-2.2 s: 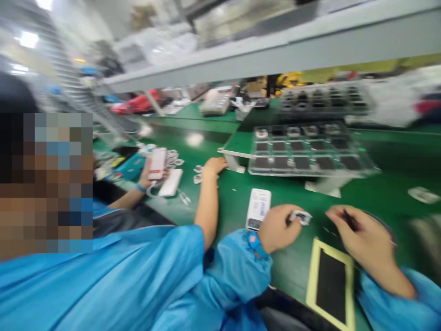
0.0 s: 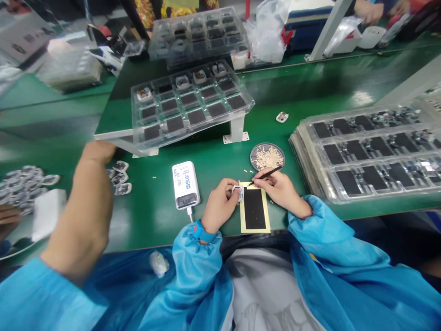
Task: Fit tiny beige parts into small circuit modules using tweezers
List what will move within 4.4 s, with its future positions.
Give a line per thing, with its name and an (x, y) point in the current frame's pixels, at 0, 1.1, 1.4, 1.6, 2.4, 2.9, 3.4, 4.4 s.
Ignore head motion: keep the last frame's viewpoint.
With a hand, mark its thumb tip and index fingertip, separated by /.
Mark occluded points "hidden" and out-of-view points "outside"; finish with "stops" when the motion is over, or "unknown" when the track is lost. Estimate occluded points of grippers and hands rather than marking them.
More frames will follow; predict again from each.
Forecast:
black tweezers: (266, 175) (268, 189) (271, 188) (271, 190) (270, 190) (270, 188) (259, 188) (255, 190)
right hand: (255, 181)/(256, 179) (253, 193)/(253, 190) (254, 195)/(255, 190) (254, 196)/(253, 192) (253, 196)/(253, 191) (255, 196)/(255, 194) (245, 191)/(241, 191) (247, 193)/(243, 194)

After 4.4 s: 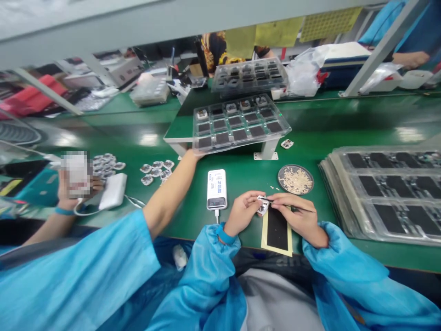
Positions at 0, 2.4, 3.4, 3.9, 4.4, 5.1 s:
black tweezers: (284, 204) outside (288, 210) (291, 208) stops
small white circuit module: (263, 205) (266, 211) (266, 208) (270, 209) stops
left hand: (267, 201)/(266, 195) (269, 207)/(268, 204) (261, 213)/(267, 199) (270, 219)/(271, 202) (271, 217)/(270, 200) (274, 219)/(272, 201)
right hand: (275, 206)/(273, 205) outside (272, 215)/(274, 217) (274, 214)/(277, 218) (276, 211)/(279, 216) (276, 211)/(282, 217)

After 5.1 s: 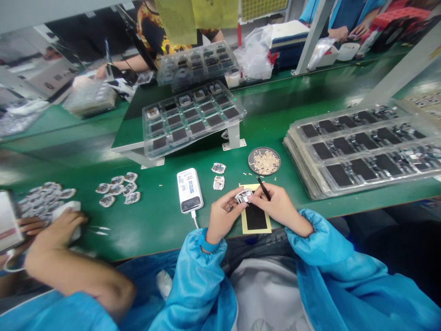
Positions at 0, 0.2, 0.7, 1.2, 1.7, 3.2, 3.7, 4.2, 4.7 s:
black tweezers: (264, 189) (263, 188) (260, 188) (260, 189) (259, 191) (266, 173) (256, 194) (277, 192) (276, 198)
small white circuit module: (244, 196) (244, 196) (243, 196) (244, 196) (243, 197) (241, 201) (242, 203) (241, 203) (155, 182)
left hand: (247, 205)/(244, 188) (247, 204)/(243, 189) (247, 201)/(244, 191) (248, 201)/(246, 193) (246, 199)/(244, 192) (241, 203)/(241, 195) (244, 203)/(243, 196) (242, 204)/(240, 196) (148, 181)/(143, 175)
right hand: (247, 196)/(256, 200) (247, 195)/(256, 199) (245, 198)/(248, 194) (246, 199)/(249, 198) (245, 198)/(248, 198) (260, 175)/(258, 174) (246, 200)/(246, 199) (266, 193)/(266, 196) (266, 202)/(265, 203)

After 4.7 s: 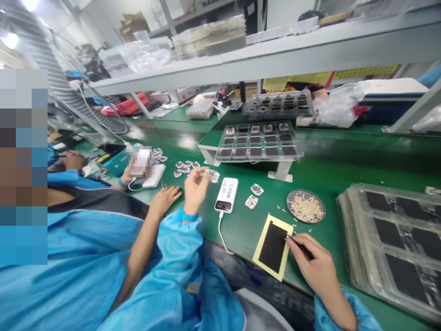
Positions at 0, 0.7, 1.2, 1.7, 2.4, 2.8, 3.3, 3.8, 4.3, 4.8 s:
black tweezers: (302, 247) (317, 243) (332, 236) (329, 236) (296, 217) (303, 222) (294, 230) (297, 229) (293, 228) (318, 244)
small white circuit module: (212, 176) (215, 139) stops
left hand: (210, 173)/(208, 168) (238, 175)/(239, 178) (266, 191)/(256, 182) (258, 162)/(257, 159) (269, 223)/(267, 220) (267, 221)/(267, 218) (267, 221)/(267, 217) (267, 218)/(267, 216) (265, 216)/(268, 213) (263, 213)/(265, 208)
right hand: (289, 243)/(288, 245) (308, 239)/(308, 243) (310, 234)/(312, 233) (308, 234)/(310, 234) (281, 218)/(283, 217) (284, 221)/(286, 220) (277, 227)/(276, 223) (278, 227)/(279, 223) (276, 228)/(276, 225) (305, 245)/(297, 249)

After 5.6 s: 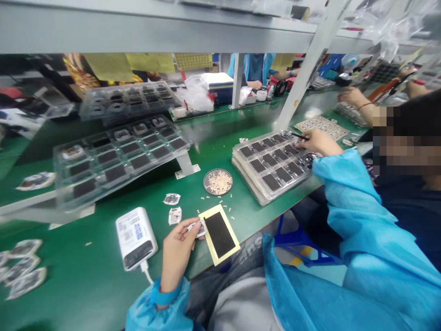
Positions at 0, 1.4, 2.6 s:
black tweezers: (300, 135) (213, 206) (211, 204)
small white circuit module: (197, 228) (196, 223) (195, 218)
left hand: (200, 223)/(198, 220) (187, 226)/(192, 214) (199, 224)/(192, 211)
right hand: (294, 143)/(301, 143) (202, 220)/(206, 221) (198, 215)/(207, 216)

